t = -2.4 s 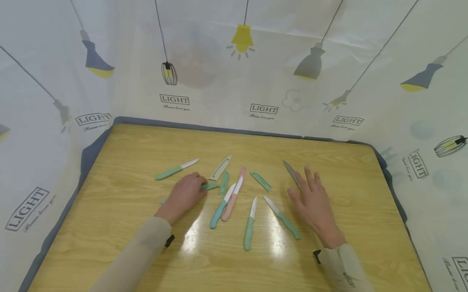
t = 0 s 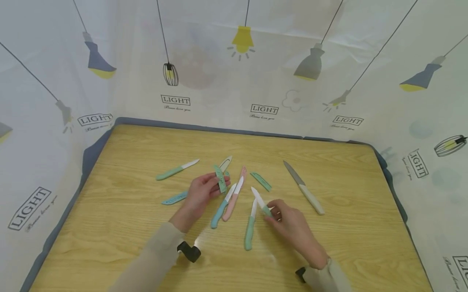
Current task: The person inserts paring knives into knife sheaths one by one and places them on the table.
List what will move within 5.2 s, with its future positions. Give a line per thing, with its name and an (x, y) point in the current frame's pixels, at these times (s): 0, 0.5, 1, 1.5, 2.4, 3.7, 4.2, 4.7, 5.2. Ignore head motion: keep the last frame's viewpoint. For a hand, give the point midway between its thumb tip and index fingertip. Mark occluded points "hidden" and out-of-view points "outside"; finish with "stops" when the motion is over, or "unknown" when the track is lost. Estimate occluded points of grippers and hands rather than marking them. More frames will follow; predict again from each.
green knife sheath: (220, 178) (226, 180) (227, 179) (229, 179) (232, 179) (234, 180) (236, 182) (241, 184) (281, 179)
green-handled paring knife: (268, 213) (255, 212) (250, 213) (249, 213) (248, 210) (246, 205) (246, 203) (251, 203) (288, 198)
left hand: (223, 174) (227, 174) (228, 173) (230, 173) (234, 175) (236, 175) (239, 177) (242, 178) (232, 176)
right hand: (266, 210) (252, 210) (247, 211) (246, 210) (245, 207) (242, 199) (242, 197) (248, 199) (284, 194)

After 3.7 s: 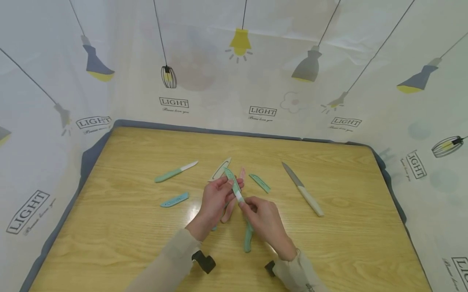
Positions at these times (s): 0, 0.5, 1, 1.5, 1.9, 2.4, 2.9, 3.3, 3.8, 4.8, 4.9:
green knife sheath: (233, 182) (235, 184) (239, 185) (280, 181) (312, 173) (317, 174) stops
green-handled paring knife: (244, 207) (244, 205) (250, 205) (287, 200) (320, 191) (322, 189) stops
left hand: (235, 177) (237, 179) (240, 180) (231, 178) (212, 177) (204, 178) (202, 178) (210, 177) (220, 174) (227, 181) (227, 181)
right hand: (241, 201) (241, 199) (247, 201) (283, 196) (314, 188) (319, 187) (319, 185) (323, 187) (312, 194) (296, 197) (295, 198)

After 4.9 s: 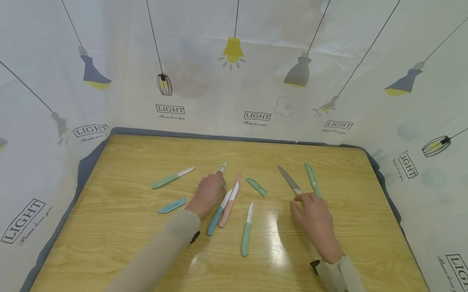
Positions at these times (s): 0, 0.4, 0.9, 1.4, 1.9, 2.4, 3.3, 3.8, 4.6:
green knife sheath: (223, 184) (226, 176) (223, 174) (219, 179) (216, 178) (214, 180) (226, 181) (228, 182) (232, 186)
green-handled paring knife: (247, 229) (247, 229) (247, 229) (247, 228) (248, 226) (255, 218) (243, 217) stops
left hand: (223, 185) (225, 183) (225, 176) (223, 173) (220, 174) (218, 175) (228, 176) (230, 178) (235, 182)
right hand: (290, 200) (280, 204) (260, 214) (249, 227) (250, 227) (255, 219) (241, 212) (240, 211) (238, 207)

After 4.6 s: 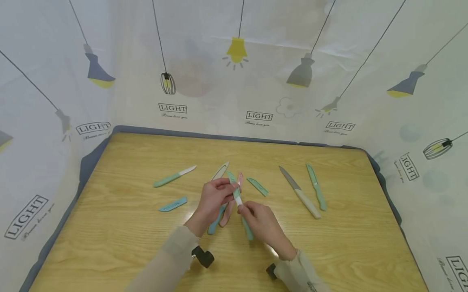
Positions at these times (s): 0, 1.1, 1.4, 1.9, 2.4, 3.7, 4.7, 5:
green knife sheath: (234, 185) (237, 187) (234, 187) (249, 185) (281, 181) (324, 175) stops
green-handled paring knife: (243, 213) (244, 211) (242, 207) (257, 204) (286, 197) (329, 190) (328, 189) (327, 185)
left hand: (237, 181) (239, 183) (237, 181) (231, 178) (217, 178) (189, 176) (182, 174) (191, 175)
right hand: (239, 207) (239, 202) (240, 202) (254, 199) (282, 194) (324, 186) stops

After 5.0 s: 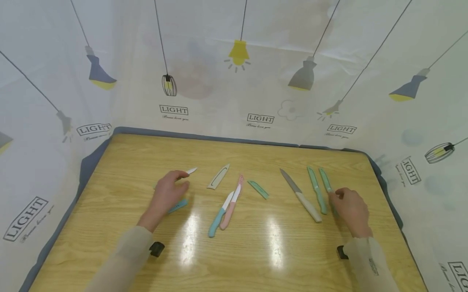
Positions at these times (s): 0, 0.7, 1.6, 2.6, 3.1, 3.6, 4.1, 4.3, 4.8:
blue knife sheath: (176, 207) (176, 207) (176, 207) (176, 207) (176, 206) (176, 205) (187, 194) (196, 191) (218, 199)
left hand: (191, 177) (218, 190) (225, 202) (208, 194) (185, 198) (182, 201) (196, 188) (203, 186) (223, 194)
right hand: (328, 191) (322, 189) (309, 191) (306, 191) (305, 192) (304, 192) (301, 193) (298, 194) (267, 199)

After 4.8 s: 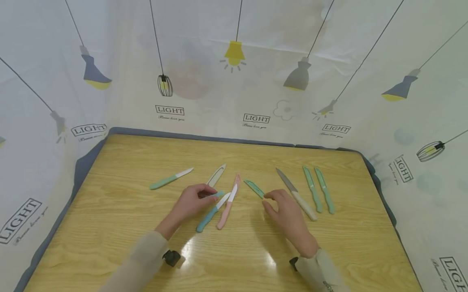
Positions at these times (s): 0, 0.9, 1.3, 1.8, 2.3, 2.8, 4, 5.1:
blue knife sheath: (214, 196) (222, 200) (222, 199) (218, 192) (207, 189) (188, 185) (182, 184) (204, 182)
blue-handled paring knife: (213, 212) (213, 212) (213, 212) (213, 212) (213, 212) (210, 212) (212, 210) (247, 206)
left hand: (219, 193) (228, 198) (223, 190) (217, 182) (209, 181) (190, 177) (185, 175) (205, 174)
right hand: (264, 198) (233, 200) (234, 199) (229, 197) (225, 200) (210, 207) (210, 208) (246, 206)

